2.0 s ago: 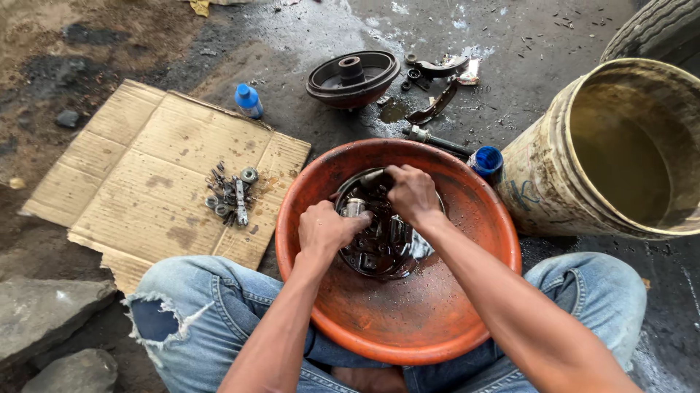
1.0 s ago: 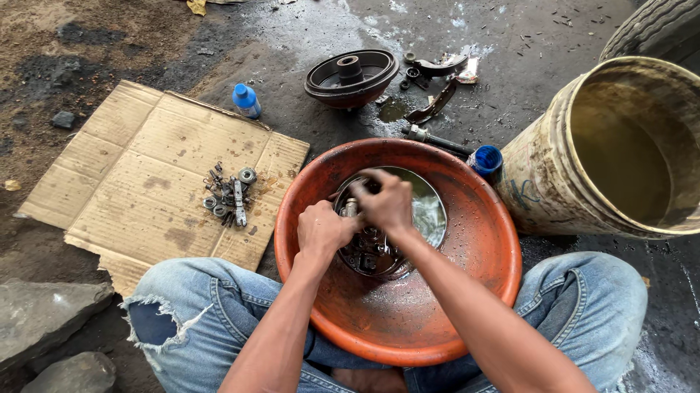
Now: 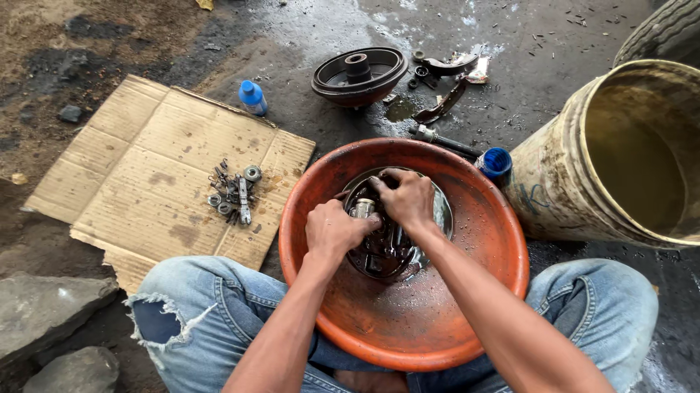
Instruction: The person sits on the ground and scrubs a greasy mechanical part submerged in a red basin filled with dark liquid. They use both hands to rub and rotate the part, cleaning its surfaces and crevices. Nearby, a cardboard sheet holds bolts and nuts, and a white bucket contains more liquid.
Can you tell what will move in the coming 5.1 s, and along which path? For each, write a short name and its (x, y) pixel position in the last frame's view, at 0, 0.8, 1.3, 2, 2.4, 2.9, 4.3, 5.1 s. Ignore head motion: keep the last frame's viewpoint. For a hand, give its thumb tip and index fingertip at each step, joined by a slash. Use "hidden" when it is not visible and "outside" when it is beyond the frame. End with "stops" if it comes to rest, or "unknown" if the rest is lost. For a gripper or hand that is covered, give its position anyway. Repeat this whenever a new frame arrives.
left hand: (374, 220)/(345, 214) (369, 218)/(340, 217) (360, 219)/(334, 217) (372, 253)/(334, 229) (367, 245)/(350, 216) (359, 253)/(369, 240) (360, 210)/(357, 199) (366, 252)/(350, 250)
right hand: (372, 178)/(380, 169) (355, 193)/(359, 186) (344, 190)/(353, 185) (423, 199)/(425, 201) (359, 198)/(370, 197) (379, 265)/(385, 250) (451, 217)/(447, 200) (422, 251)/(416, 265)

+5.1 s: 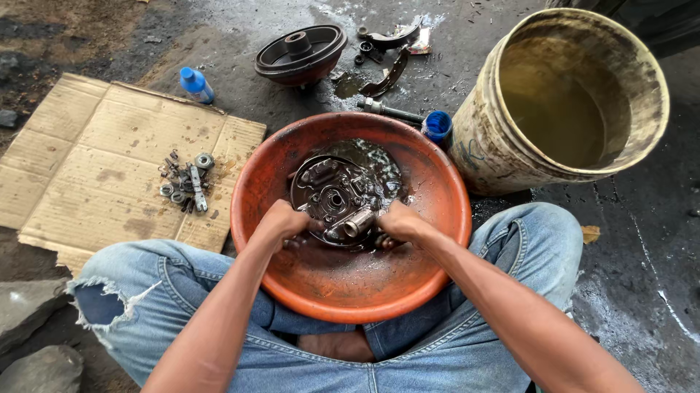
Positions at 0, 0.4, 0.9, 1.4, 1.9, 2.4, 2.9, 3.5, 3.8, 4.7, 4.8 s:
round metal brake backing plate: (336, 201) (338, 196) (333, 197) (322, 202) (326, 200) (333, 202) (342, 199) (337, 188) (344, 183) (331, 187) (329, 190)
left hand: (322, 224)/(308, 224) (320, 219)/(293, 194) (296, 193)/(291, 193) (286, 214)/(283, 224) (300, 190)/(286, 183) (322, 176)/(313, 179) (343, 188)/(336, 181) (345, 189)/(339, 183) (354, 184)/(344, 176) (344, 178)/(330, 165) (342, 180)/(332, 170)
right hand: (377, 219)/(374, 233) (385, 218)/(392, 213) (380, 238)/(379, 227) (366, 242)/(374, 237) (384, 204)/(395, 199) (371, 191)/(378, 191) (358, 207)/(367, 206) (386, 184)/(383, 173) (360, 218)/(359, 201) (358, 213)/(336, 202) (359, 206)/(341, 194)

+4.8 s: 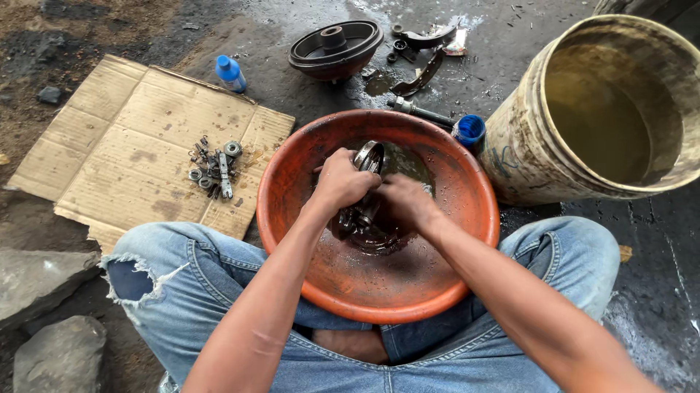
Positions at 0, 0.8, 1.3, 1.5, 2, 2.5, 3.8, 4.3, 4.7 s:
left hand: (375, 179)/(365, 168) (374, 178)/(365, 167) (370, 179)/(362, 171) (369, 179)/(357, 166) (370, 178)/(358, 167) (368, 176)/(362, 170) (364, 175)/(354, 174) stops
right hand: (387, 206)/(370, 192) (392, 203)/(372, 183) (387, 201)/(369, 187) (419, 188)/(413, 172) (373, 211)/(370, 190) (364, 189)/(377, 190) (364, 203)/(361, 205) (365, 203)/(362, 208) (367, 220)/(367, 215)

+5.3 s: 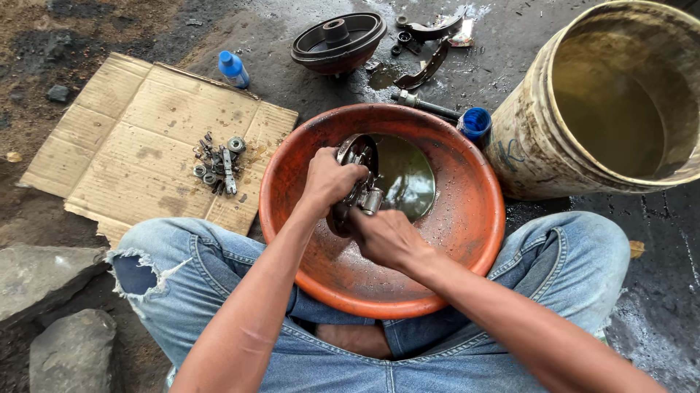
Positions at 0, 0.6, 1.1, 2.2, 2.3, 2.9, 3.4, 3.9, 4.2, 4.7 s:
right hand: (356, 227)/(359, 224) (363, 233)/(365, 233) (346, 236)/(352, 227) (341, 233)/(347, 223) (346, 238)/(353, 227) (339, 232)/(349, 224) (345, 230)/(352, 214) (354, 219)/(357, 213) (355, 218)/(359, 214) (397, 184)/(409, 178)

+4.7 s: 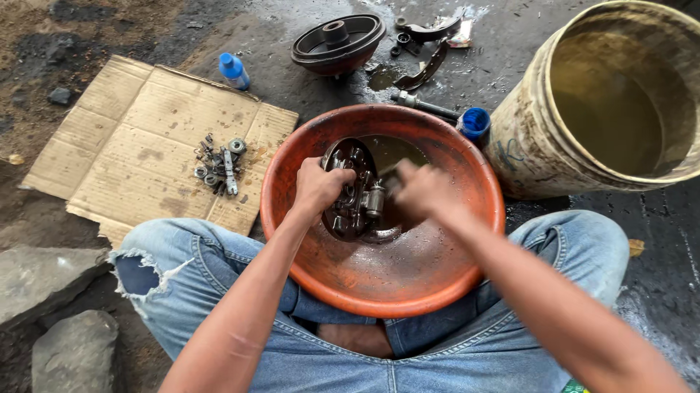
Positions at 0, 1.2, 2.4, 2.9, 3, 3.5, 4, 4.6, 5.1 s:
left hand: (348, 177)/(344, 177) (352, 179)/(345, 176) (357, 187)/(348, 176) (360, 190)/(350, 175) (358, 190)/(348, 173) (336, 189)/(331, 177) (343, 181)/(316, 152) (328, 191)/(324, 181) (333, 184)/(331, 164)
right hand: (394, 184)/(405, 178) (368, 246)/(361, 235) (362, 251)/(359, 250) (364, 244)/(368, 245) (362, 244)/(366, 244) (405, 215)/(410, 208) (404, 223)/(407, 218) (382, 216)/(388, 209) (369, 243)/(362, 226)

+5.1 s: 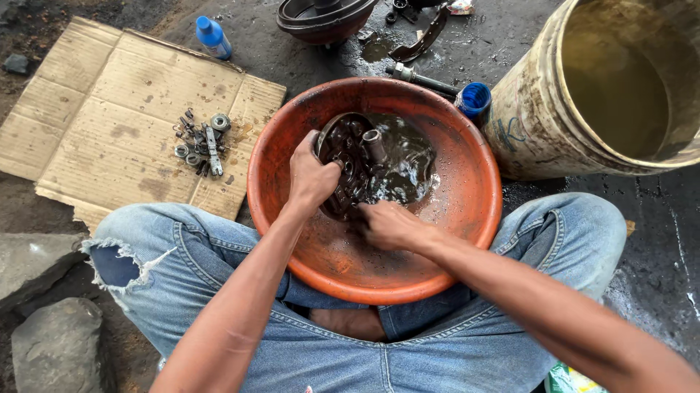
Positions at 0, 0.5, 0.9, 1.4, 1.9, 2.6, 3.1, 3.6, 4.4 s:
left hand: (337, 163)/(334, 141) (343, 164)/(338, 140) (345, 165)/(340, 138) (345, 166)/(339, 137) (343, 165)/(338, 135) (336, 162)/(321, 132) (333, 162)/(318, 134) (334, 167)/(328, 147) (322, 137)/(323, 158)
right hand: (371, 225)/(364, 207) (362, 225)/(367, 221) (364, 222)/(366, 218) (380, 212)/(390, 208) (397, 203)/(398, 194) (369, 193)/(369, 189) (368, 202)/(358, 195) (380, 188)/(384, 195) (407, 175)/(391, 171)

